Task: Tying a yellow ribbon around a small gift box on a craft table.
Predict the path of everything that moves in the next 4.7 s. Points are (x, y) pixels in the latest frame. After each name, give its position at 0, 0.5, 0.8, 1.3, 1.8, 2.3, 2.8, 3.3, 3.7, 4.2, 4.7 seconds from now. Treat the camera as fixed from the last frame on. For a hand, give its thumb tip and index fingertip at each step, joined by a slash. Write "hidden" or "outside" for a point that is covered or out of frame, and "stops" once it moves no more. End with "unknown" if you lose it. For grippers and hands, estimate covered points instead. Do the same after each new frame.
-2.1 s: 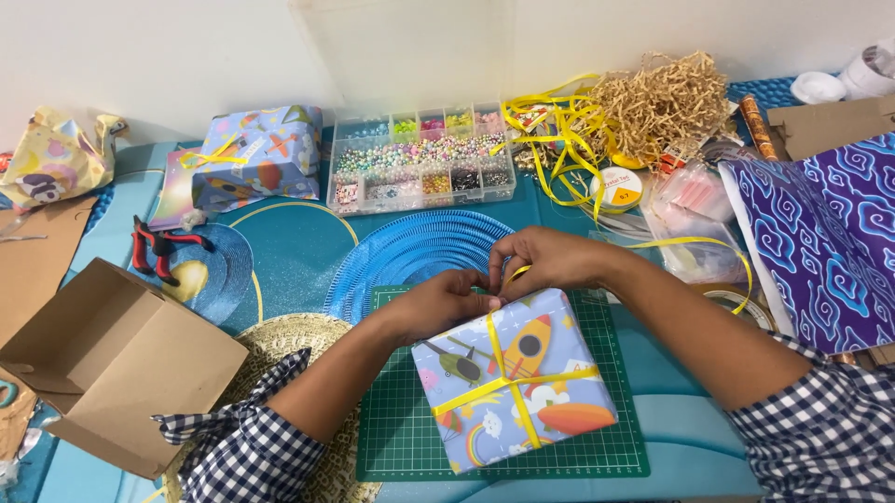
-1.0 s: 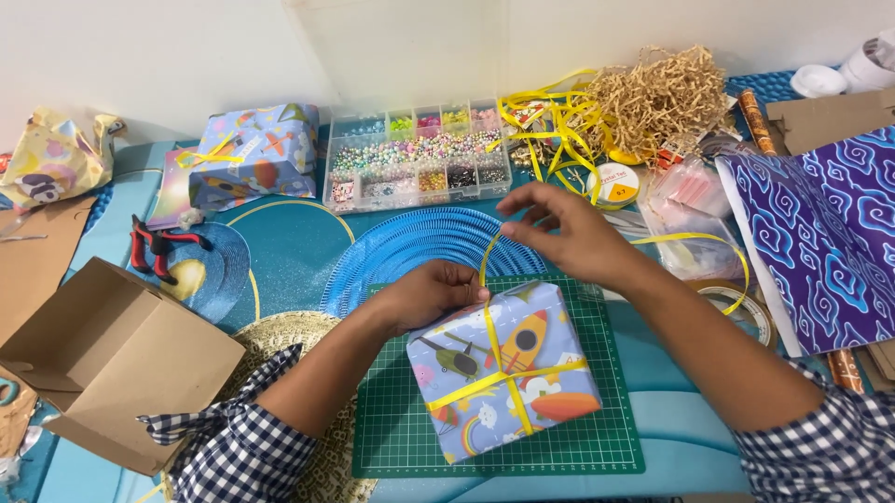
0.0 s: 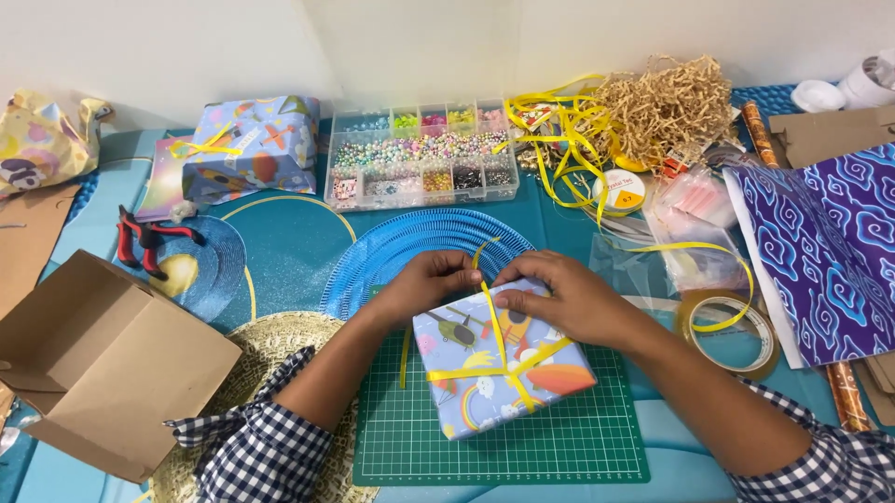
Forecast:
small gift box in blue rocket-print paper: (503, 356) (501, 353) (503, 350) (504, 346) (499, 339) (499, 338) (499, 331) (501, 326) (501, 326) (501, 326) (508, 318)
length of yellow ribbon: (503, 363) (501, 360) (502, 355) (501, 342) (500, 330) (500, 327) (498, 325) (517, 312) (511, 309) (505, 313) (514, 284)
left hand: (485, 279)/(481, 291) (480, 274)/(474, 286) (479, 268)/(474, 285) (493, 245)/(485, 260) (489, 219)/(487, 244) (484, 214)/(488, 226) (477, 198)/(487, 207) (485, 203)/(494, 204) (496, 213)/(502, 210) (496, 214)/(493, 202) (518, 341)/(494, 318)
right hand: (499, 298)/(500, 288) (500, 291)/(497, 283) (502, 288)/(494, 269) (507, 277)/(497, 279) (499, 292)/(495, 286) (499, 281)/(493, 273) (490, 289)/(489, 283) (526, 240)/(519, 243) (509, 244)/(504, 241) (497, 256)/(496, 260) (502, 246)/(505, 242)

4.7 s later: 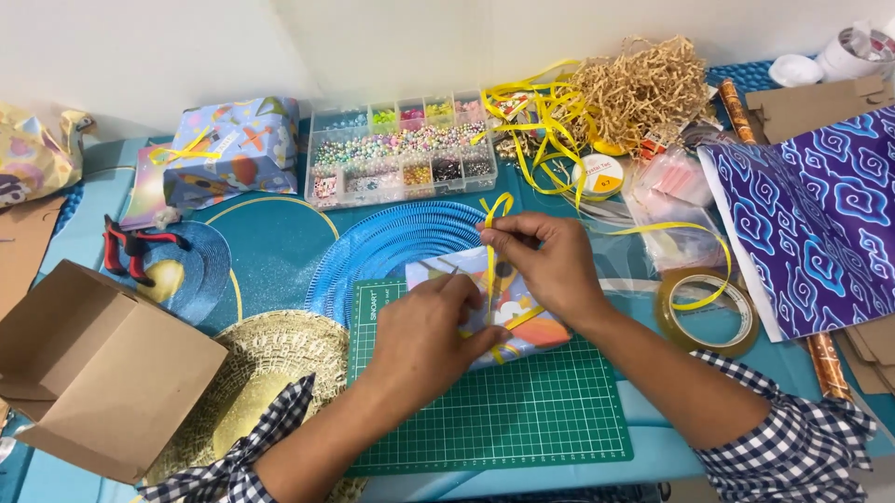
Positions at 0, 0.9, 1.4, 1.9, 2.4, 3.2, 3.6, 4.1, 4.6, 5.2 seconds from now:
small gift box in blue rocket-print paper: (487, 306) (476, 327) (480, 333) (475, 328) (482, 335) (489, 338) stops
length of yellow ribbon: (491, 272) (483, 315) (490, 311) (492, 308) (502, 335) (515, 320) (497, 297) (510, 312) (511, 353) (514, 353)
left hand: (495, 328)/(472, 306) (455, 359)/(400, 295) (451, 348)/(451, 307) (494, 400)/(427, 309) (461, 361)/(452, 297) (474, 325)/(473, 324) (476, 331)/(476, 309) (491, 340)/(480, 328) stops
right hand: (476, 236)/(480, 232) (529, 305)/(526, 298) (530, 320)/(527, 310) (549, 303)/(544, 298) (539, 351)/(526, 337) (529, 315)/(492, 309) (495, 277)/(470, 273) (582, 308)/(615, 306) (546, 404)/(550, 357) (558, 399)/(559, 388)

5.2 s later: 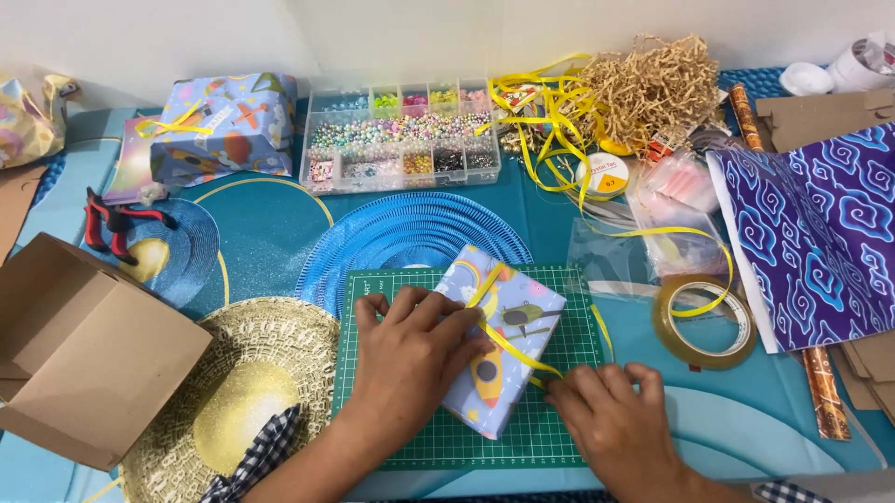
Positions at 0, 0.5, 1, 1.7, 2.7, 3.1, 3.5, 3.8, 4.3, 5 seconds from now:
small gift box in blue rocket-print paper: (491, 340) (491, 340) (498, 344) (501, 348) (501, 362) (500, 360) (502, 358) (503, 354) (488, 314) (491, 295)
length of yellow ribbon: (512, 349) (520, 348) (520, 355) (516, 339) (518, 338) (530, 333) (503, 336) (549, 336) (509, 287) (560, 220)
left hand: (486, 339)/(477, 317) (488, 339)/(475, 317) (482, 337)/(481, 319) (464, 333)/(477, 326) (504, 351)/(512, 348) (519, 360)/(528, 325) (497, 368)/(480, 284) (464, 312)/(474, 302) (412, 210)/(435, 199) (373, 239)/(362, 184)
right hand: (553, 398)/(554, 386) (563, 399)/(564, 403) (568, 404)/(541, 421) (564, 383)/(555, 370) (527, 337)/(529, 338) (522, 344)/(514, 341) (559, 371)/(558, 365) (597, 379)/(600, 358) (516, 226)/(524, 226) (578, 209)/(576, 179)

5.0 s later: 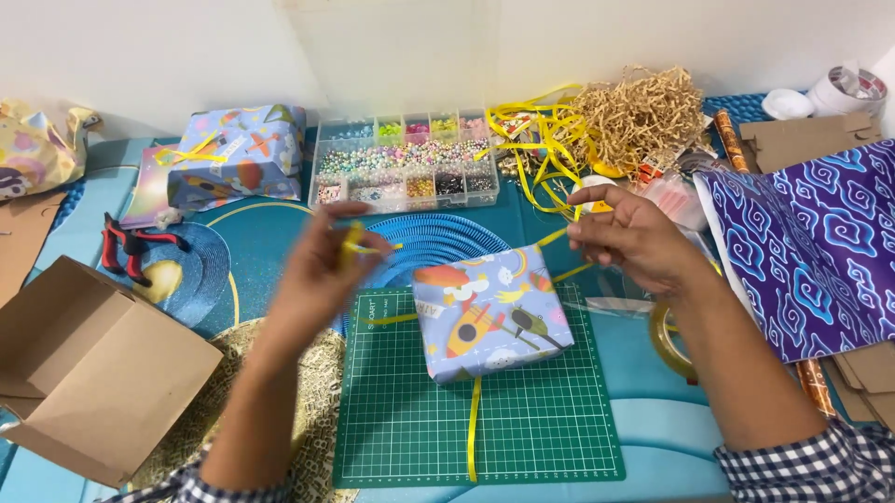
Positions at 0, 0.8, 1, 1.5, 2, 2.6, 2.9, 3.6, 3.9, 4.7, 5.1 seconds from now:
small gift box in blue rocket-print paper: (491, 313) (470, 305) (466, 304) (466, 304) (465, 301) (498, 314) stops
length of yellow ribbon: (555, 240) (640, 246) (640, 267) (349, 292) (343, 284) (389, 231) (422, 227) (421, 266) (427, 280) (503, 300) (514, 294)
left hand: (378, 260)/(369, 208) (444, 371)/(454, 229) (456, 361)/(441, 212) (292, 233)/(312, 203) (291, 318)/(318, 256) (363, 259)/(382, 223) (393, 245)/(410, 213) (393, 280)/(408, 267) (402, 286)/(405, 285) (468, 299)/(466, 313) (474, 295)/(480, 296)
right hand: (573, 231)/(571, 202) outside/(893, 91) outside (558, 272)/(548, 255) (484, 295)/(491, 239) (686, 181)/(651, 169) (681, 210)/(698, 167) (557, 297)/(556, 295) (595, 278)/(598, 281) (607, 247)/(592, 229) (595, 268)/(578, 248)

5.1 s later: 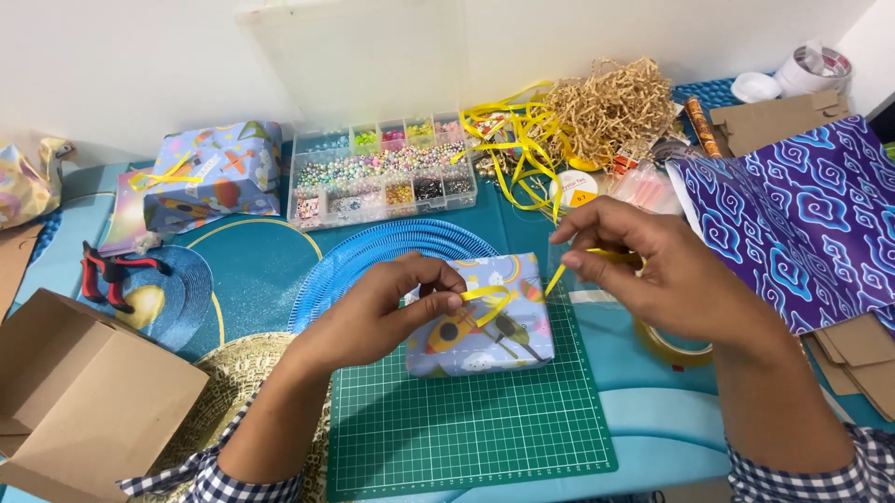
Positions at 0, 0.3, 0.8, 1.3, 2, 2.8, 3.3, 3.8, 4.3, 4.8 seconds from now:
length of yellow ribbon: (492, 295) (504, 299) (530, 264) (504, 292) (423, 304) (483, 288) (508, 290) (509, 307) (517, 287) (468, 267)
left hand: (453, 299)/(461, 299) (475, 304)/(479, 310) (476, 294)/(479, 301) (503, 314)/(511, 294) (507, 322)/(520, 324) (496, 317)/(509, 316) (501, 313)/(506, 320) (505, 314)/(489, 301) (504, 320)/(503, 317) (514, 323)/(522, 268)
right hand: (570, 263)/(551, 244) (538, 291)/(530, 261) (508, 296)/(497, 259) (507, 302)/(473, 254) (238, 231)/(202, 205) (504, 271)/(487, 267) (512, 263)/(502, 273) (494, 299)/(513, 291) (450, 275)/(459, 269) (403, 232)/(383, 236)

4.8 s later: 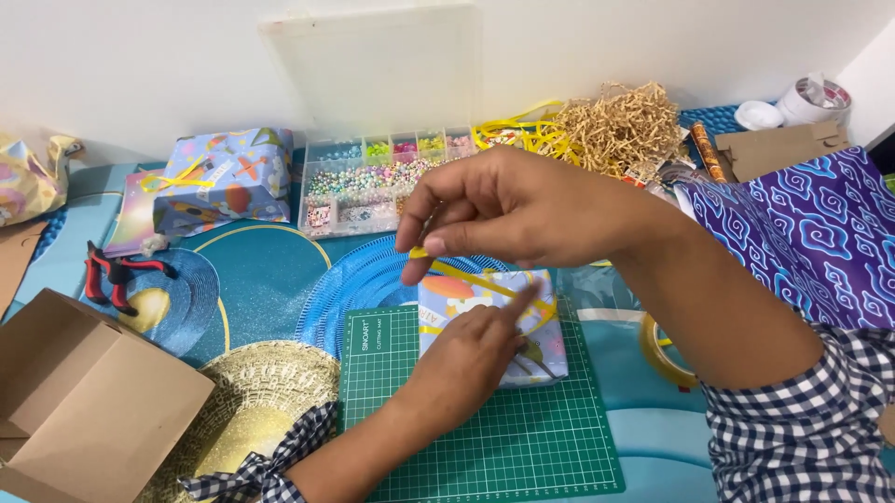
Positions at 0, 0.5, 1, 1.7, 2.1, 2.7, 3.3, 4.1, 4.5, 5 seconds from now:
length of yellow ribbon: (482, 284) (469, 241) (477, 288) (489, 297) (514, 317) (519, 319) (496, 316) (483, 307) (488, 317) (502, 311)
left hand: (522, 339)/(532, 285) (518, 346)/(517, 340) (514, 335)/(518, 329) (505, 324)/(504, 292) (504, 320)/(495, 280) (504, 318)/(480, 271) (468, 309)/(470, 312) (446, 298)/(452, 300) (473, 326)/(472, 316) (470, 331)/(475, 332)
right hand: (427, 249)/(405, 252) (393, 143)/(377, 136) (499, 219)/(488, 179) (521, 315)/(522, 319) (514, 309)/(502, 304) (512, 317)/(517, 313) (515, 311)/(512, 314) (512, 306)/(512, 304) (509, 304)/(508, 304) (524, 279)/(512, 293)

